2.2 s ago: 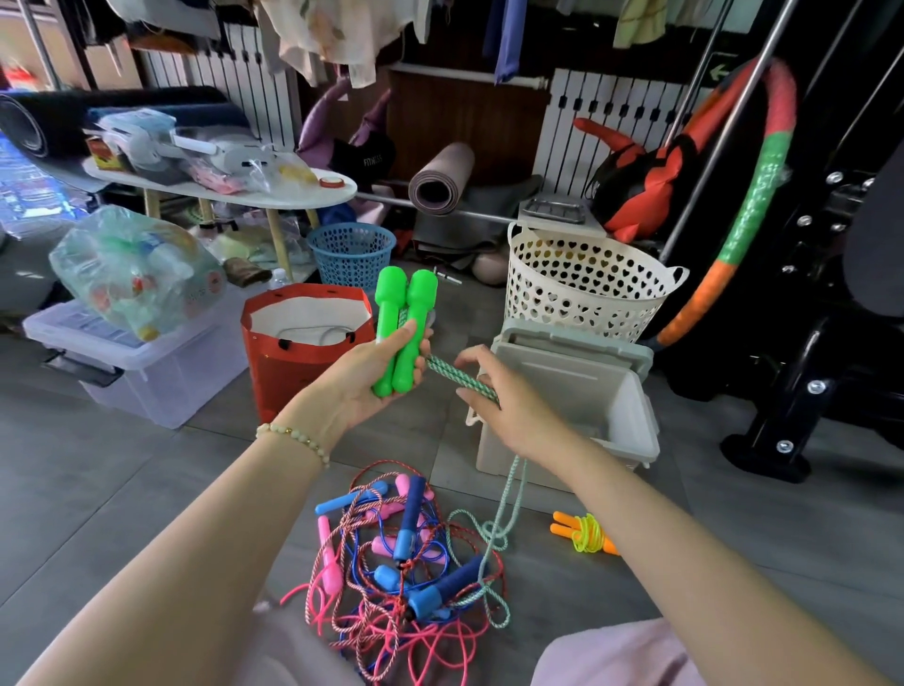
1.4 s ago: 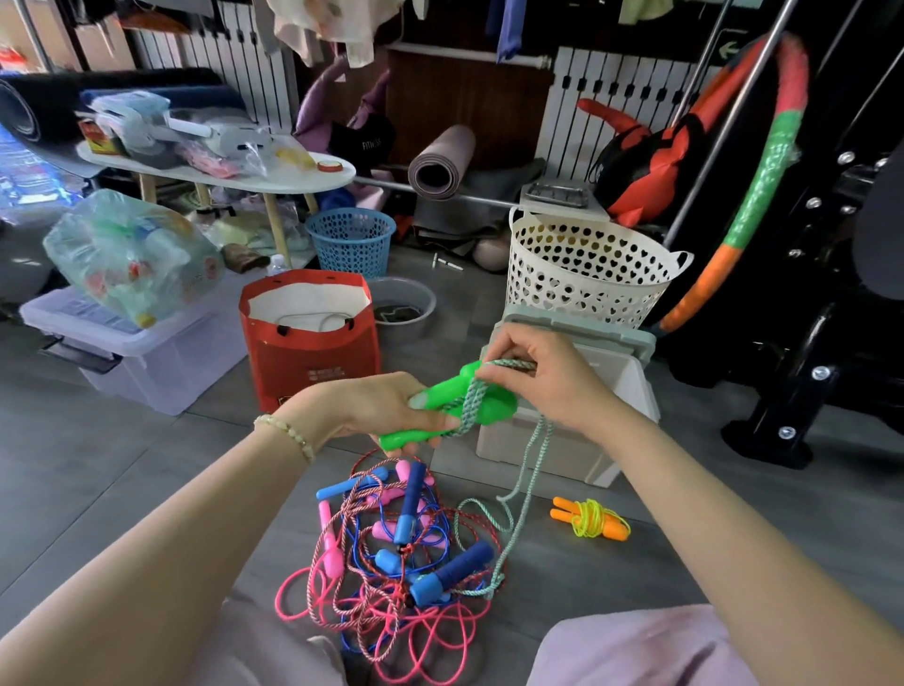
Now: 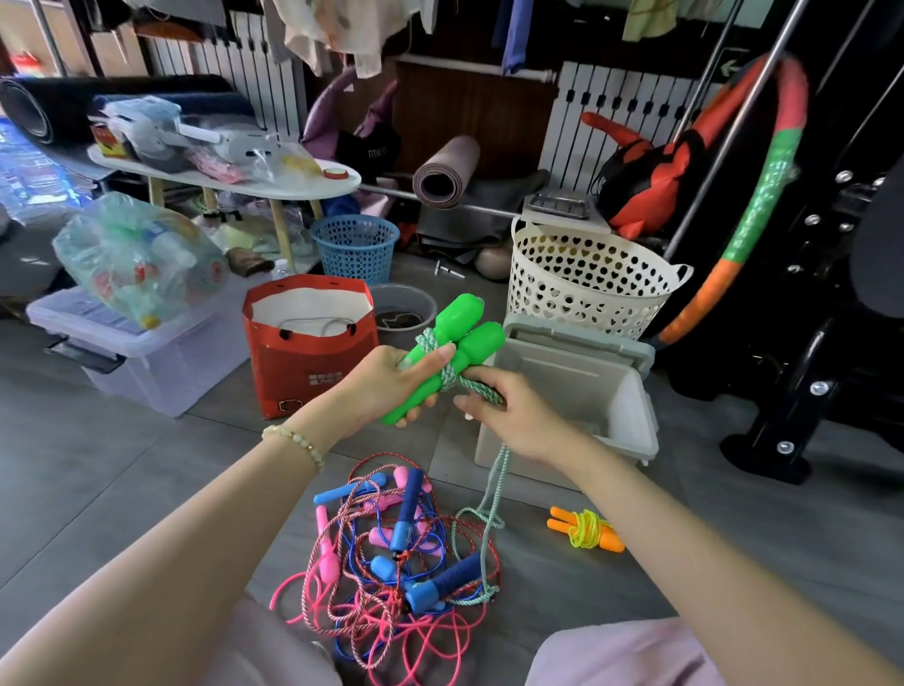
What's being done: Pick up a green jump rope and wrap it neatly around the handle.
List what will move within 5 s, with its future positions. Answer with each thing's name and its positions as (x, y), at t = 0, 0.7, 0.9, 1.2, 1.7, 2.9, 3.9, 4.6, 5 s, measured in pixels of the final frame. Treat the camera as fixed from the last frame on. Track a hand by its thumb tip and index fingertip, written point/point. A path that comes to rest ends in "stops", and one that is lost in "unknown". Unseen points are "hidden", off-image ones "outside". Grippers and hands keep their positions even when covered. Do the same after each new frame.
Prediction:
green jump rope: (446, 361) (408, 330) (413, 336) (430, 362) (457, 399) (465, 430) (455, 356) (416, 336) (405, 327)
left hand: (456, 344)/(439, 390) (412, 306)/(412, 339) (417, 313)/(414, 348) (436, 342)/(420, 376) (482, 429)/(447, 429) (472, 434)/(419, 430) (445, 318)/(440, 389) (415, 309)/(417, 344) (406, 302)/(405, 338)
right hand: (451, 398)/(443, 383) (455, 377)/(446, 399) (455, 382)/(444, 388) (447, 381)/(458, 377) (454, 395)/(479, 404) (461, 396)/(468, 398) (453, 377)/(467, 388) (464, 388)/(464, 373) (458, 371)/(456, 371)

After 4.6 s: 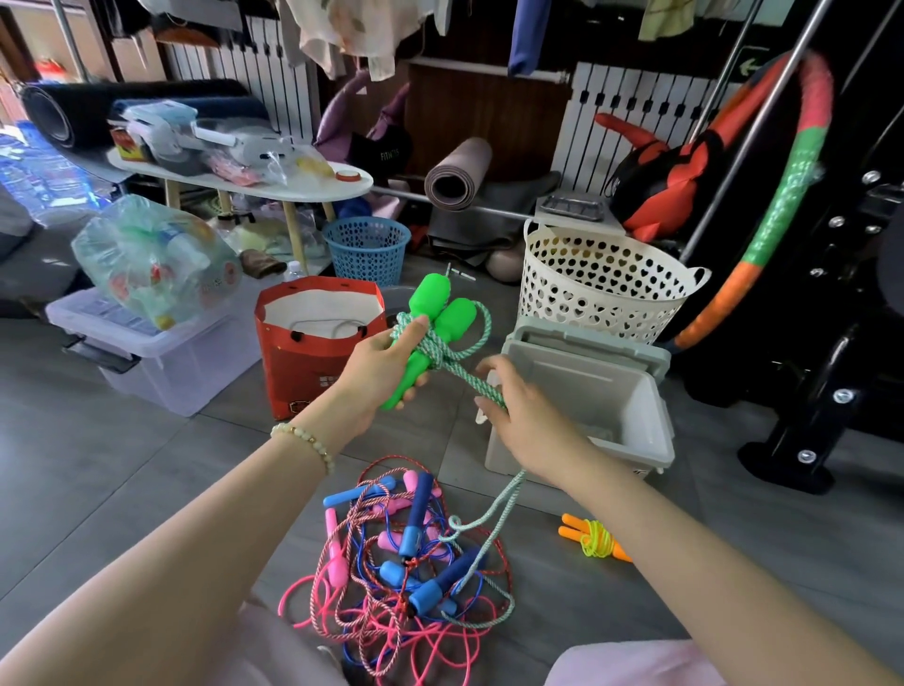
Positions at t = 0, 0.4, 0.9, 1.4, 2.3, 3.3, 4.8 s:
green jump rope: (428, 339) (417, 331) (459, 397) (485, 433) (465, 358) (466, 369) (452, 347)
left hand: (428, 312)/(429, 348) (418, 305)/(417, 342) (475, 383)/(452, 402) (502, 445)/(456, 433) (462, 333)/(454, 369) (454, 342)/(484, 334) (448, 314)/(448, 348)
right hand: (477, 393)/(476, 378) (471, 376)/(469, 376) (480, 385)/(495, 377) (463, 413)/(483, 403) (481, 360)/(468, 396) (465, 357)/(481, 405) (467, 379)/(464, 374)

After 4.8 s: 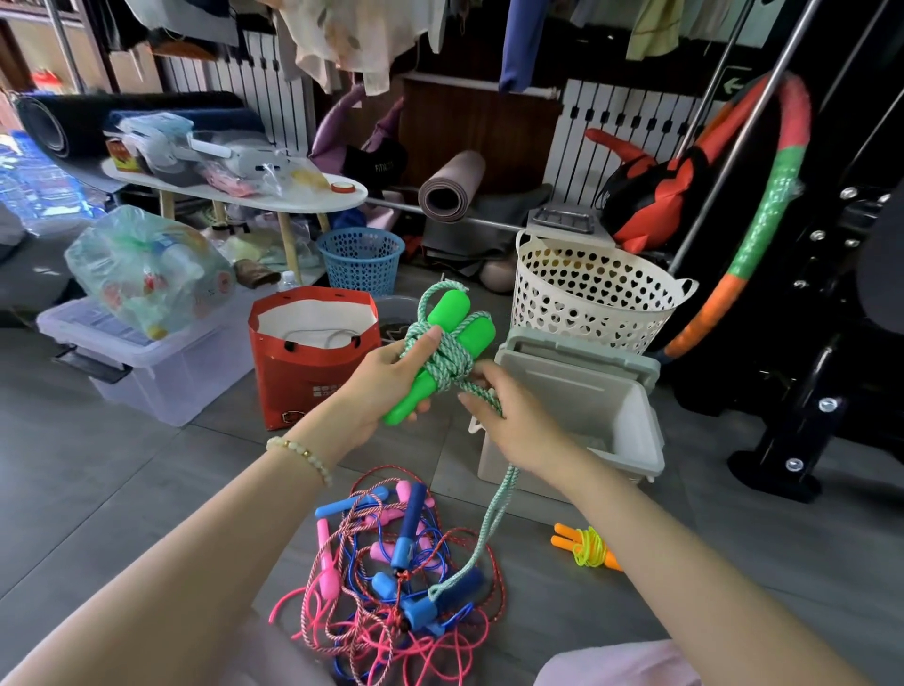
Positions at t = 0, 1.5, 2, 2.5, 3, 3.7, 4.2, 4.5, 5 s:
green jump rope: (444, 358) (489, 479) (479, 466) (472, 443) (464, 384) (415, 336) (456, 406) (481, 430) (475, 472)
left hand: (440, 326)/(440, 359) (512, 473)/(451, 457) (504, 427)/(440, 443) (479, 394)/(476, 402) (462, 342)/(467, 384) (402, 318)/(405, 340) (460, 368)/(450, 400) (498, 409)/(486, 408) (493, 453)/(473, 449)
right hand: (459, 389)/(455, 384) (472, 426)/(487, 432) (497, 404)/(483, 400) (489, 412)/(459, 408) (466, 384)/(462, 413) (437, 398)/(424, 417) (466, 389)/(475, 410) (478, 382)/(496, 408) (480, 429)/(483, 431)

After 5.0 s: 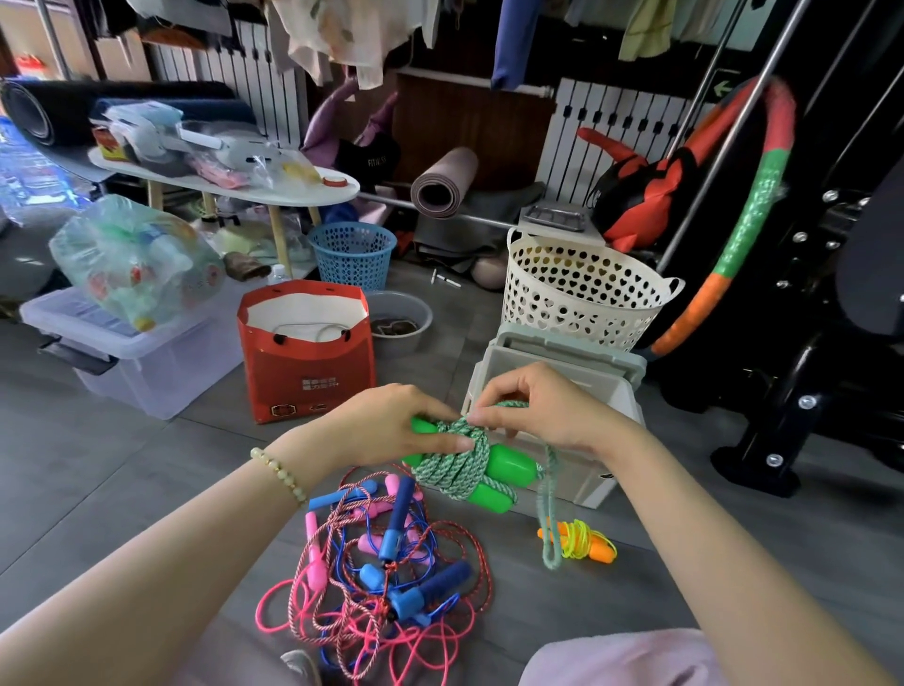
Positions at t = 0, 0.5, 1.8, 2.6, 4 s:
green jump rope: (460, 461) (467, 454) (419, 356) (472, 425) (449, 345)
left hand: (478, 442)/(459, 439) (477, 421)/(461, 441) (417, 331)/(401, 339) (477, 387)/(441, 416) (443, 311)/(464, 355)
right hand: (465, 419)/(468, 422) (481, 374)/(445, 411) (422, 392)/(432, 415) (506, 340)/(474, 384) (467, 346)/(481, 343)

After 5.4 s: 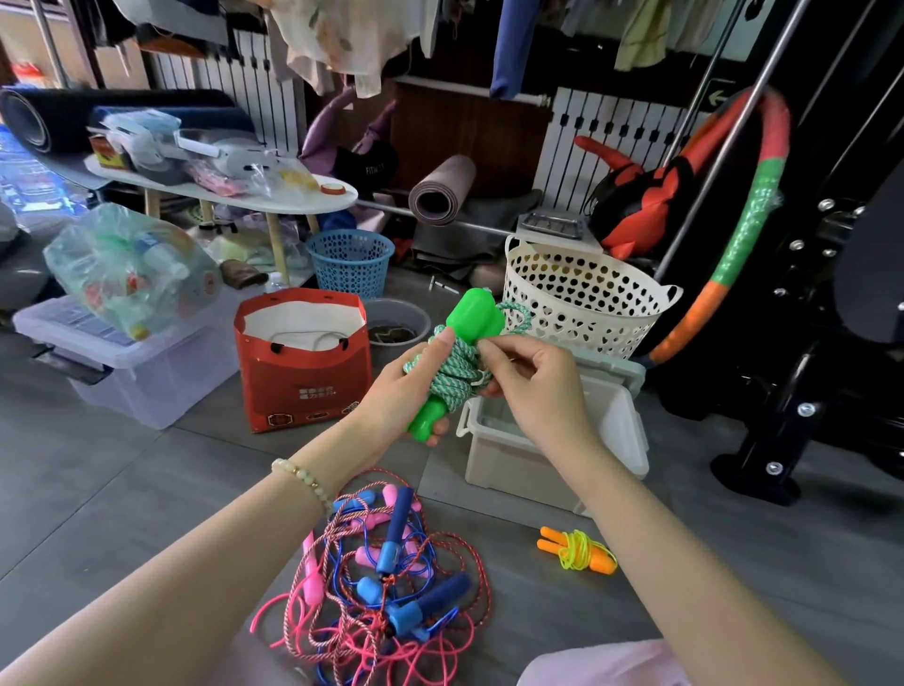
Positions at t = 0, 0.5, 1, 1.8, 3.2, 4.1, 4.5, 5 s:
green jump rope: (455, 366) (451, 375) (453, 380) (444, 377) (427, 408) (427, 351) (461, 389) (543, 412)
left hand: (456, 328)/(468, 364) (457, 342)/(460, 372) (461, 345)/(467, 377) (450, 336)/(465, 378) (439, 360)/(438, 410) (438, 330)/(443, 360) (441, 354)/(461, 367) (535, 396)/(514, 368)
right hand: (477, 344)/(470, 345) (464, 359)/(456, 364) (456, 373)/(446, 366) (465, 353)/(469, 355) (424, 408)/(424, 389) (425, 386)/(426, 386) (515, 351)/(505, 376) (567, 388)/(569, 389)

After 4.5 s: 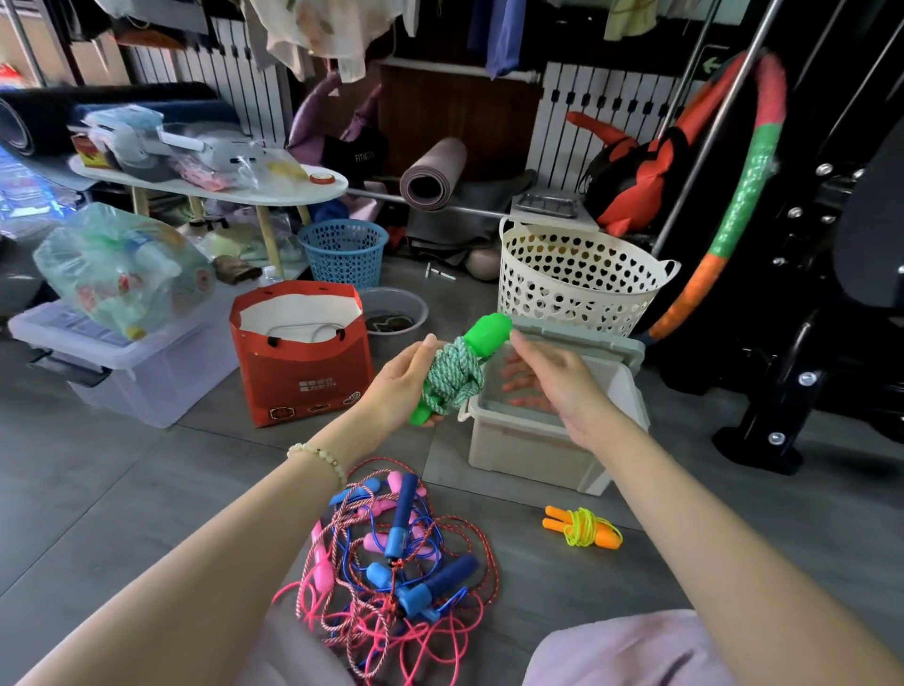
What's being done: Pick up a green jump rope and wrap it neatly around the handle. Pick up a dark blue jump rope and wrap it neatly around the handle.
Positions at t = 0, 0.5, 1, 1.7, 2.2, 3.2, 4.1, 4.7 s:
green jump rope: (456, 372) (540, 391) (623, 519) (574, 562) (580, 555) stops
dark blue jump rope with red cord: (403, 513) (403, 513) (403, 513) (403, 513) (426, 501) (421, 471) (466, 429) (389, 408)
left hand: (435, 338)/(456, 350) (532, 375)/(510, 349) (482, 459)/(470, 481) (479, 531)/(471, 531) (440, 494)/(428, 482) (406, 506)/(397, 505) (478, 358)/(474, 375) (420, 340)/(407, 362)
right hand: (509, 331)/(500, 356) (564, 367)/(566, 367) (652, 511)/(657, 510) (600, 566)/(605, 565) (539, 480)/(546, 457) (428, 462)/(436, 473) (486, 409)/(493, 412) (504, 406)/(494, 419)

